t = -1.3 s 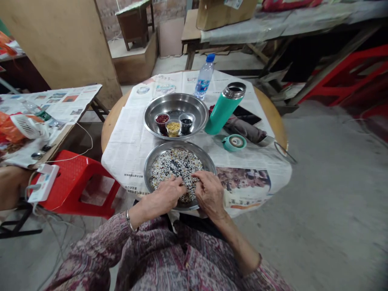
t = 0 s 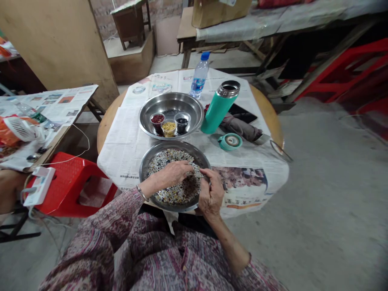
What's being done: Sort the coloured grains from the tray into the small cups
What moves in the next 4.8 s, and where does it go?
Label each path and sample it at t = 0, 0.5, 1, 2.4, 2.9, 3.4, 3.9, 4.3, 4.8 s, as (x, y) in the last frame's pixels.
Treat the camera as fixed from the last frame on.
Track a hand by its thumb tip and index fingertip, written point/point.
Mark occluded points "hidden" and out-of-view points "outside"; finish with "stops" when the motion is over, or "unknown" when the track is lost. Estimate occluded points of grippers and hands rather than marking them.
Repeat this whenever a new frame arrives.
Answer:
left hand: (184, 174)/(190, 174) (178, 194)/(186, 191) (174, 170)/(174, 155) (177, 177)/(181, 174) (183, 169)/(188, 158) (177, 187)/(183, 188) (166, 173)/(171, 173) (166, 190)/(176, 191) (166, 169)/(173, 170)

